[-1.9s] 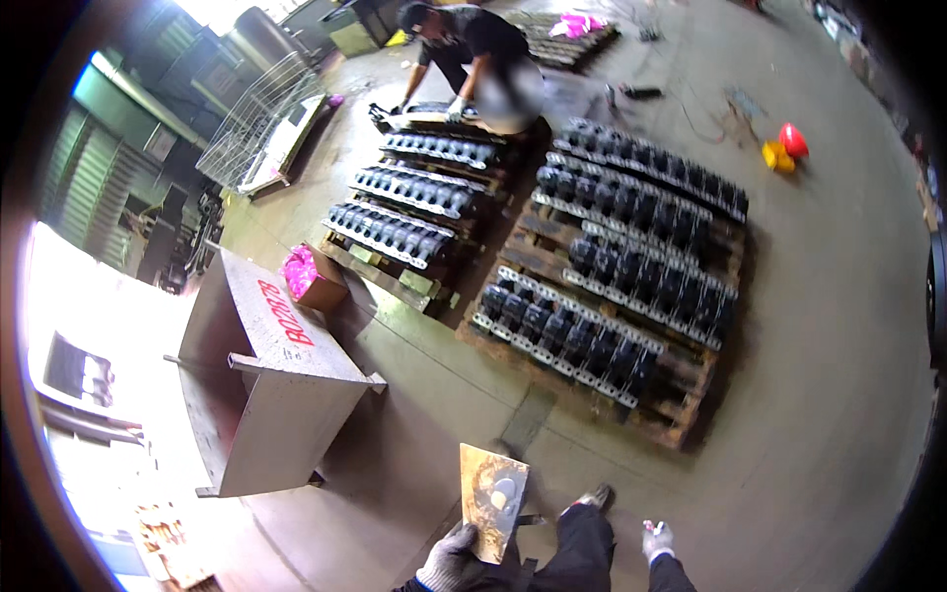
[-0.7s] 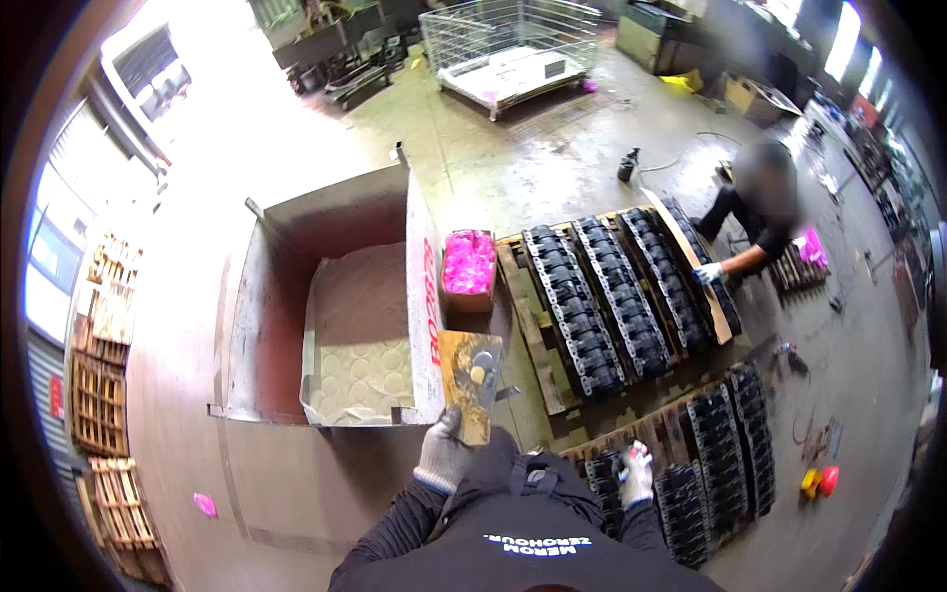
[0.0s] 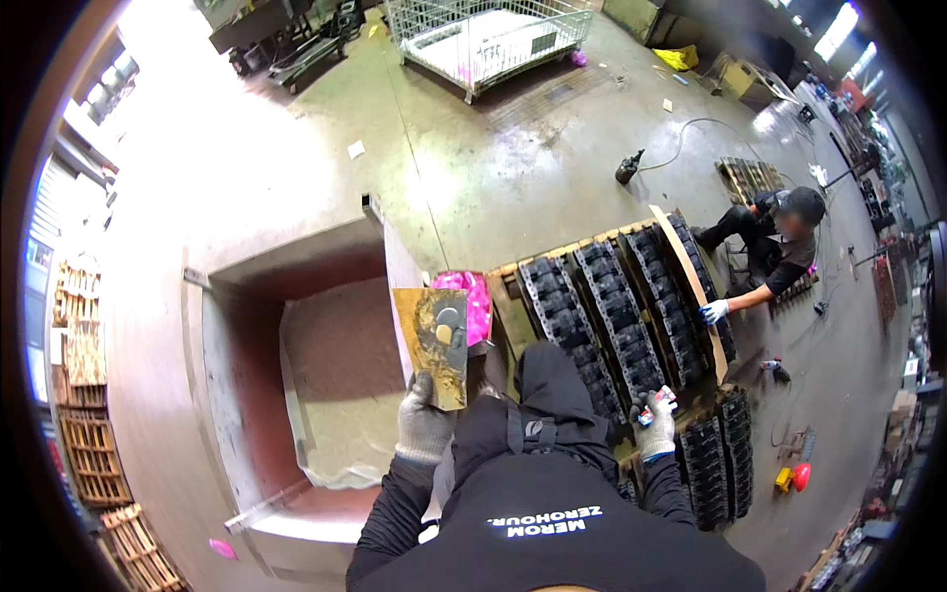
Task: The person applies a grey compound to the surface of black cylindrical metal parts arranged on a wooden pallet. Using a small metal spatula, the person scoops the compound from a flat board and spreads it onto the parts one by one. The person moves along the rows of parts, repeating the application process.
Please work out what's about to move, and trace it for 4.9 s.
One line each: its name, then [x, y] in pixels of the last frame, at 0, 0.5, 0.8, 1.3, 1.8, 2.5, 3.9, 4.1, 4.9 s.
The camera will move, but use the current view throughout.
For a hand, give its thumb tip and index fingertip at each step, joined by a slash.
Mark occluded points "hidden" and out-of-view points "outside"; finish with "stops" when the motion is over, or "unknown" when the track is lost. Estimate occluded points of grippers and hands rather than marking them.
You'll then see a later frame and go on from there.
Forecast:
flat mixing board with grey compound: [434, 342] [448, 182] [488, 98] [578, 25] [647, 30] [716, 67] [736, 171] stops
small metal spatula: [479, 349] [484, 194] [514, 109] [595, 39] [653, 41] [727, 83] [729, 164] stops
small compound tubes: [656, 406] [605, 253] [556, 154] [606, 48] [644, 38] [723, 76] [729, 162] stops
left hand: [420, 374]/[434, 358] [429, 215]/[448, 204] [475, 109]/[483, 116] [563, 29]/[574, 40] [634, 26]/[639, 37] [706, 62]/[709, 71] [718, 160]/[717, 161] [715, 157]/[713, 159] [708, 142]/[704, 144]
right hand: [653, 394]/[652, 393] [598, 243]/[591, 244] [542, 159]/[537, 160] [590, 52]/[590, 49] [633, 41]/[632, 43] [718, 79]/[720, 82] [723, 159]/[721, 162] [723, 161]/[721, 163] [717, 167]/[722, 174]

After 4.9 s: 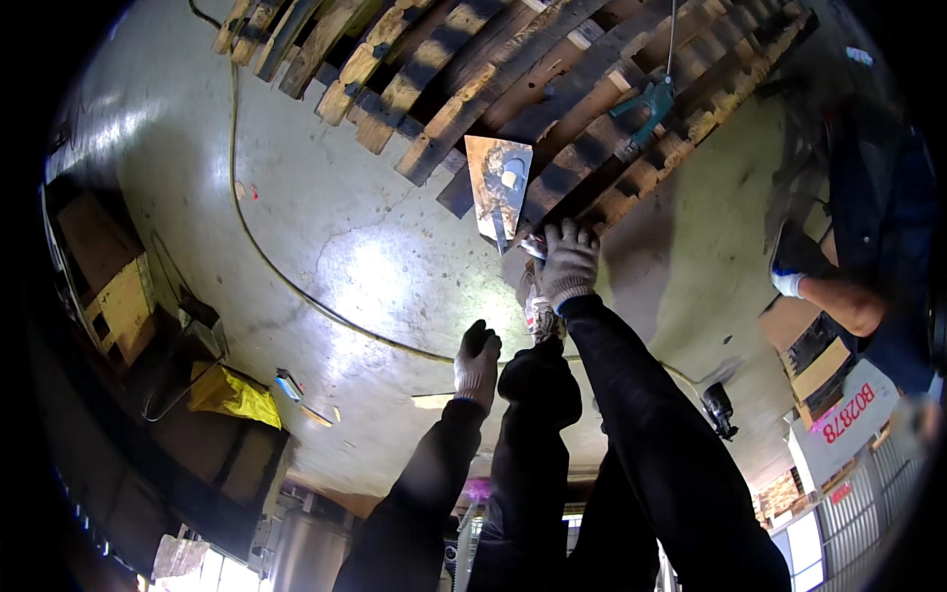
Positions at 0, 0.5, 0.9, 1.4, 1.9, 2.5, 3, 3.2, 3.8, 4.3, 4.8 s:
small compound tubes: [534, 246] [548, 232] [549, 242] [559, 255] [559, 255] [559, 255] [559, 255] [559, 255] hidden hidden hidden
long pinkish-brown cardboard strip with a notched end: [821, 370] [821, 370] [821, 370] [821, 370] [821, 370] [821, 370] [821, 370] [821, 370] [848, 346] [846, 352] [853, 347]
left hand: [495, 338]/[484, 323] [494, 339]/[482, 320] [494, 345]/[480, 326] [479, 345]/[473, 321] [535, 412]/[533, 380] [678, 483]/[690, 467] [750, 468]/[748, 455] [763, 453]/[759, 440] [787, 381]/[778, 378] stops
right hand: [540, 255]/[553, 227] [549, 244]/[571, 228] [548, 257]/[573, 244] [591, 324]/[625, 312] [665, 471]/[675, 468] [696, 478]/[699, 474] [777, 448]/[780, 441] [796, 418]/[799, 410] [831, 348]/[832, 341] stops

